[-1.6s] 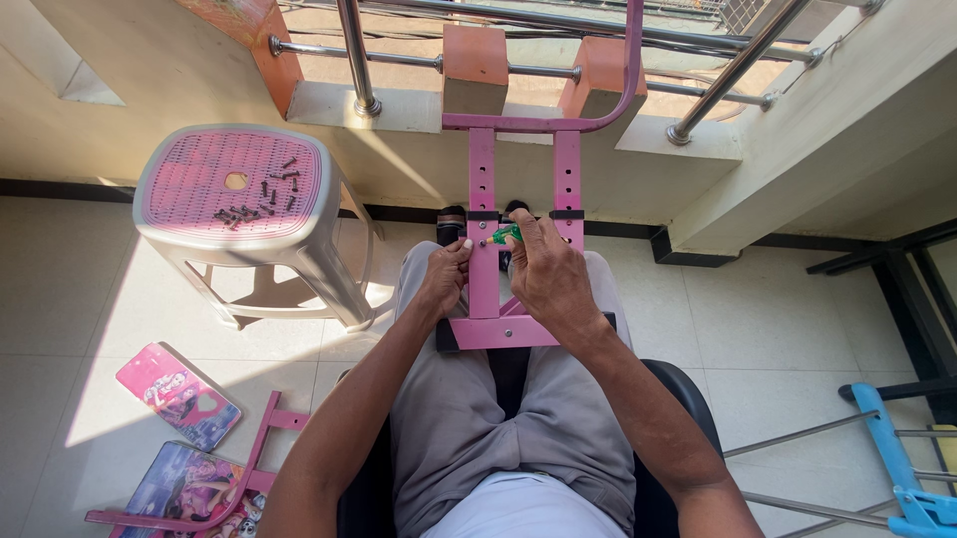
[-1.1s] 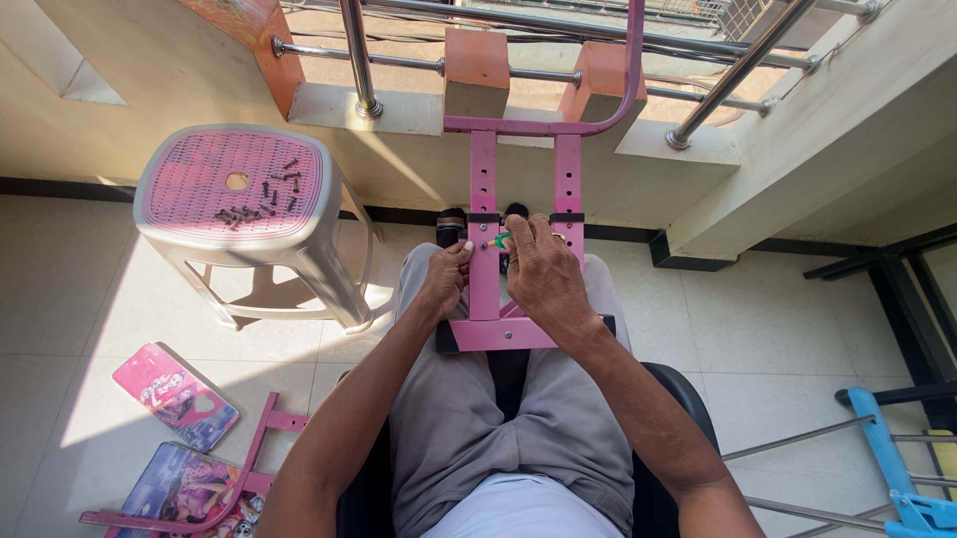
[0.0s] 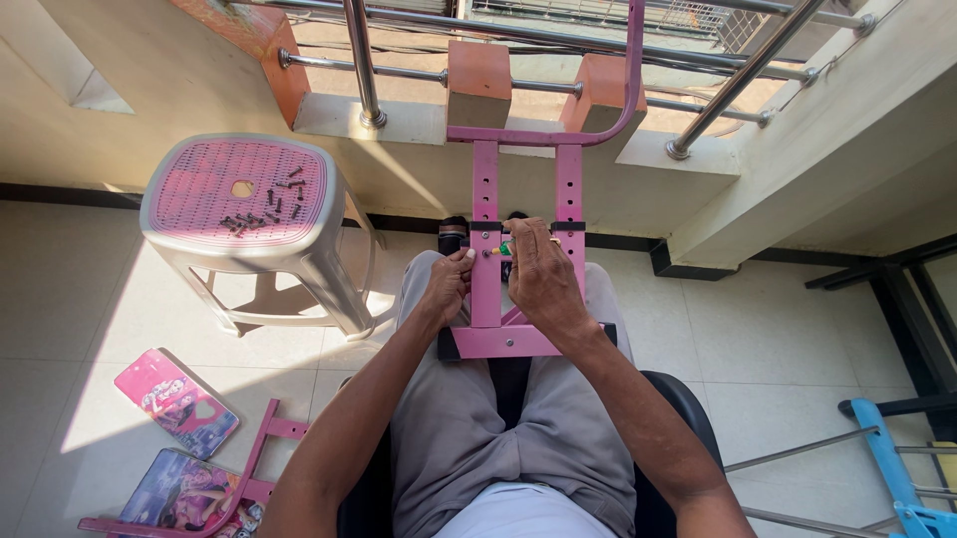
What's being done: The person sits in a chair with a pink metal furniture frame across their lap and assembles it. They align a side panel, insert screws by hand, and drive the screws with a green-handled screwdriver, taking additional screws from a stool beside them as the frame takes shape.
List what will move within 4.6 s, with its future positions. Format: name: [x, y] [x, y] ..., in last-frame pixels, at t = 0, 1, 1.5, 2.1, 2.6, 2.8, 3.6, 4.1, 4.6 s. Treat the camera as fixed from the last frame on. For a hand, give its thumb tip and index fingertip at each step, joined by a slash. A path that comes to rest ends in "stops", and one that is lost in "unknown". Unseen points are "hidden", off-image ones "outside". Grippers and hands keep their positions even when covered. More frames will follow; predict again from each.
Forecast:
right hand: [512, 245]/[507, 225] [514, 240]/[529, 244] [525, 259]/[517, 235] [512, 265]/[509, 244] [505, 266]/[506, 247] [507, 265]/[501, 246] [517, 259]/[520, 241] [504, 265]/[503, 237] [513, 257]/[522, 245]

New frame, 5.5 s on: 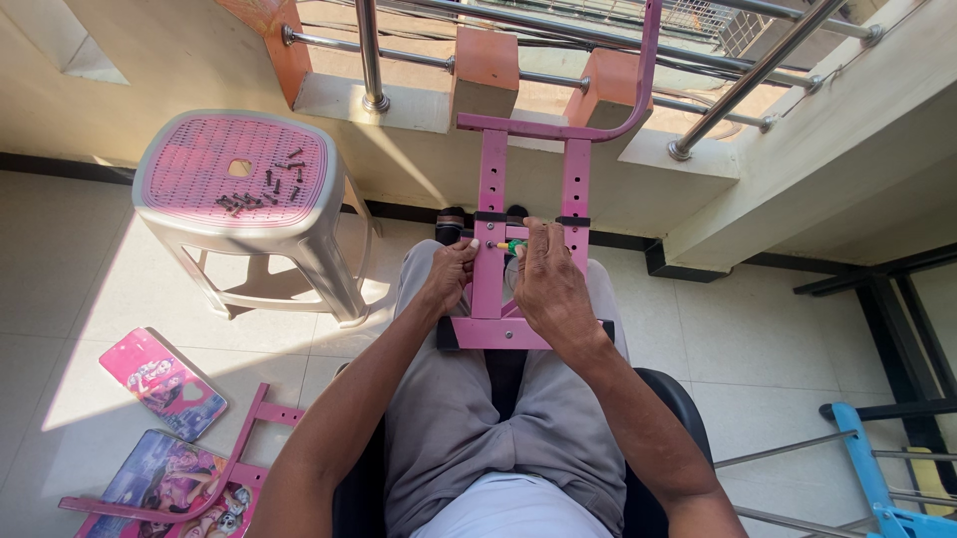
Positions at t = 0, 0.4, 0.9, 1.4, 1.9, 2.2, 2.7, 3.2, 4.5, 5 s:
green-handled screwdriver: [514, 247] [515, 249] [512, 248] [518, 249] [514, 248] [516, 247] [518, 250] [517, 251] [315, 172] [283, 167]
right hand: [518, 251]/[527, 221] [522, 253]/[531, 242] [529, 266]/[520, 242] [527, 260]/[535, 244] [536, 272]/[521, 243] [512, 258]/[529, 224] [536, 268]/[530, 248] [543, 281]/[527, 255] [339, 175]/[337, 179] [304, 178]/[307, 167]

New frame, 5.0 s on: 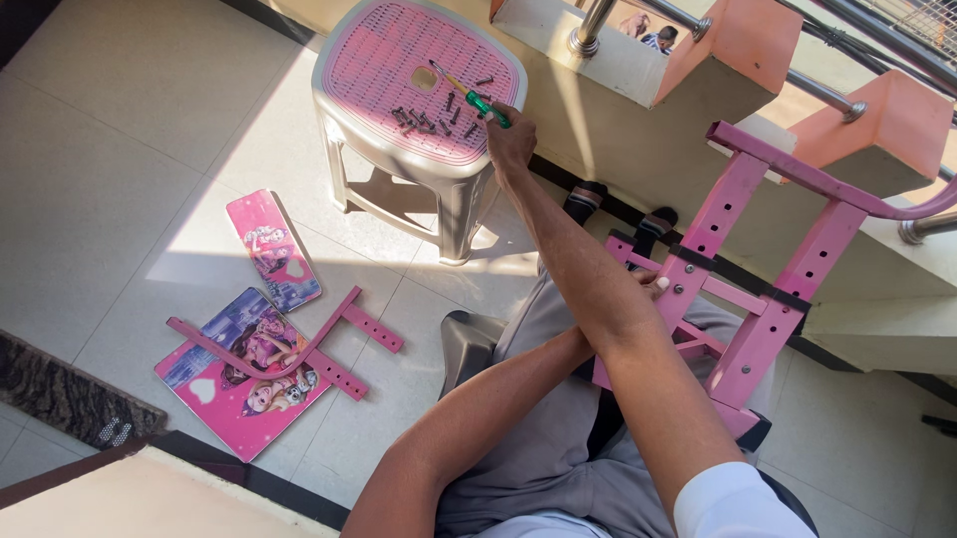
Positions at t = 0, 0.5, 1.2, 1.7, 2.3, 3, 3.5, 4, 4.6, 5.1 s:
pink metal frame with black feet: [733, 294] [730, 292] [744, 295] [761, 319] [782, 318] [769, 310] [845, 352] stops
metal bolt: hidden hidden hidden [712, 309] [708, 300] [715, 303] [775, 337] [801, 381] [803, 388] [802, 389]
left hand: [667, 284]/[671, 287] [664, 281]/[669, 282] [669, 278]/[677, 281] [663, 282]/[672, 289] [666, 274]/[679, 279] [659, 269]/[670, 270] [686, 245]/[694, 236] [769, 345]/[786, 340] [770, 363]/[786, 357] [774, 369]/[788, 361]
right hand: [490, 119]/[495, 108] [484, 133]/[494, 111] [481, 138]/[527, 97] [710, 302]/[730, 287] [701, 299]/[711, 295] [715, 303]/[725, 297] [778, 346]/[780, 335] [809, 407]/[835, 402] [810, 413]/[837, 410] [803, 413]/[824, 407]

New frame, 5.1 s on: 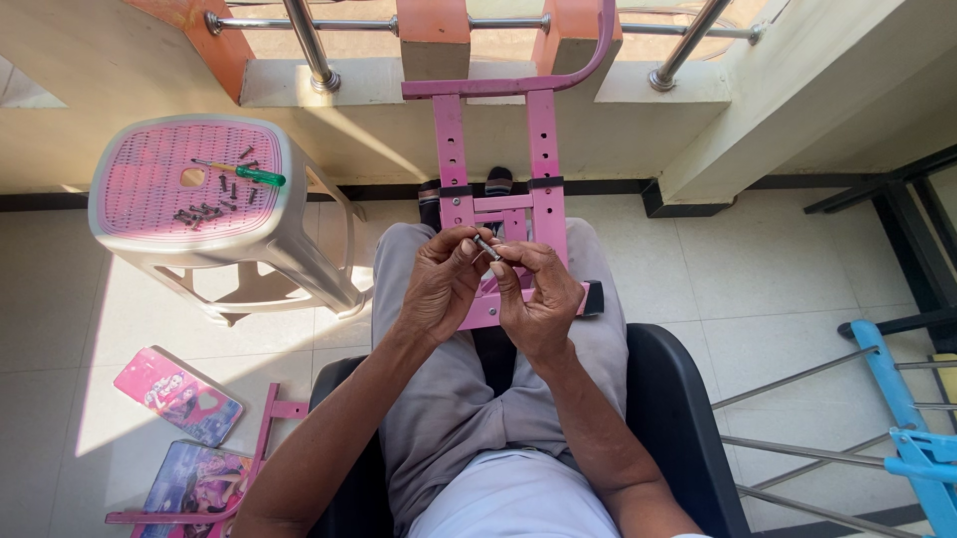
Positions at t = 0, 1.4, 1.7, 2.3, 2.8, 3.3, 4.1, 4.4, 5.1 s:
metal bolt: [487, 248] [490, 249] [491, 251] [492, 253] [496, 259] [499, 261] [498, 260] [498, 259] [439, 234]
left hand: [466, 245]/[471, 234] [475, 252]/[479, 238] [480, 256]/[486, 242] [480, 258]/[486, 244] [485, 264]/[494, 250] [485, 265]/[496, 252] [485, 265]/[494, 251] [487, 265]/[496, 250] [436, 228]/[448, 216]
right hand: [493, 265]/[501, 251] [499, 258]/[499, 251] [503, 257]/[498, 252] [495, 267]/[494, 252] [516, 265]/[487, 259] [519, 266]/[494, 263] [511, 273]/[495, 259] [511, 267]/[492, 262] [504, 264]/[492, 248]

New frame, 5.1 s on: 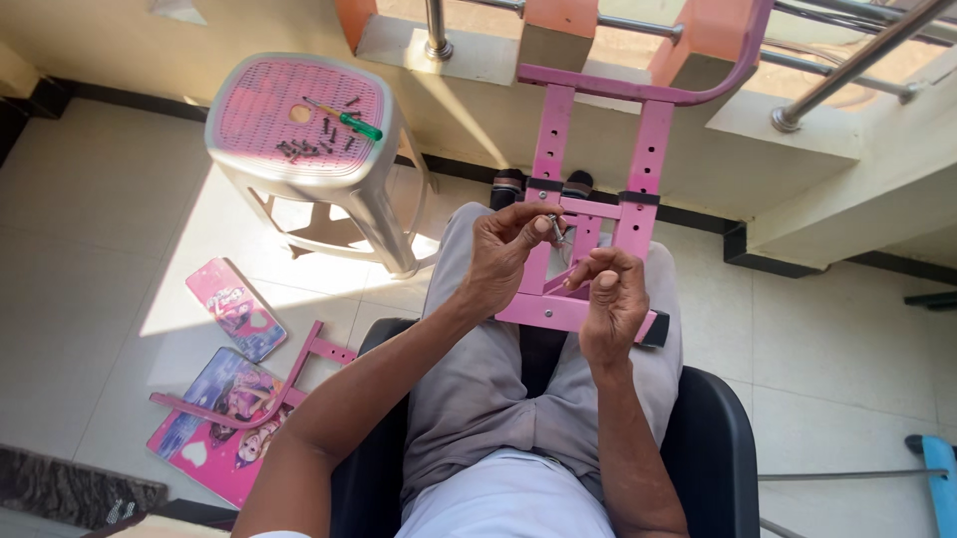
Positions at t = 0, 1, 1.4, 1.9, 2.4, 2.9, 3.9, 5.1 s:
green-handled screwdriver: [344, 118] [344, 118] [344, 118] [333, 129] [339, 100] [546, 125] [580, 201] [571, 188]
metal bolt: [556, 230] hidden hidden [259, 131] stops
left hand: [544, 223]/[557, 214] [254, 133]/[250, 137] [269, 133]/[263, 136] [274, 159]/[277, 162] [333, 190]/[336, 190] [489, 184]/[492, 182] [523, 188]/[537, 194] [525, 189]/[541, 194]
right hand: [603, 277]/[592, 257] [539, 264]/[534, 268] [533, 255]/[524, 260] [353, 147]/[362, 124] [355, 110]/[366, 105] [559, 120]/[574, 111] [579, 209]/[592, 191] [555, 189]/[580, 181]

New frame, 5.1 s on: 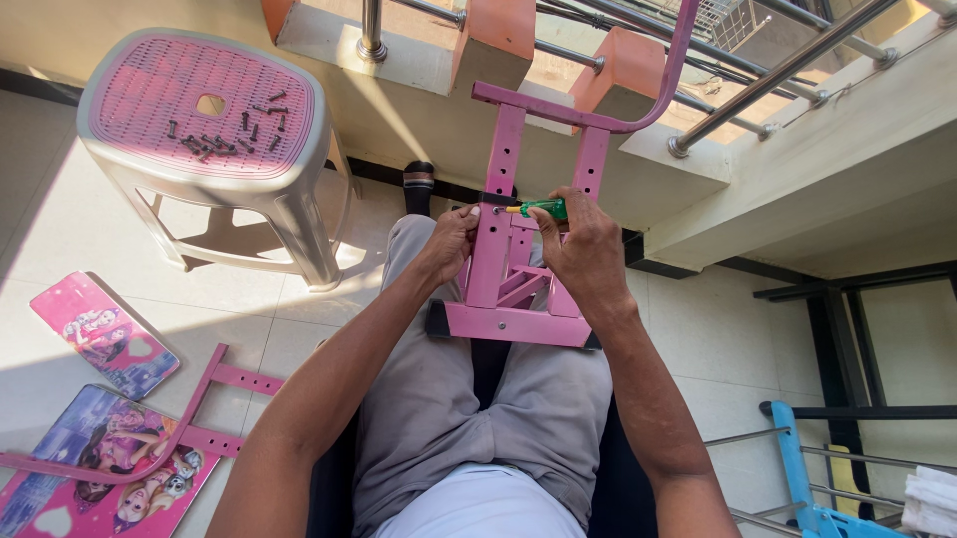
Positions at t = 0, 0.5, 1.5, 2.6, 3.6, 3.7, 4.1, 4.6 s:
green-handled screwdriver: [532, 209] [513, 210] [507, 198] [509, 193] [522, 193] [525, 187] [523, 188] hidden
right hand: [529, 213]/[551, 206] [513, 221]/[534, 216] [521, 201]/[530, 203] [518, 185]/[542, 196] [524, 198]/[543, 200] [526, 187]/[546, 193] [520, 193]/[544, 195] [532, 205]/[533, 208]

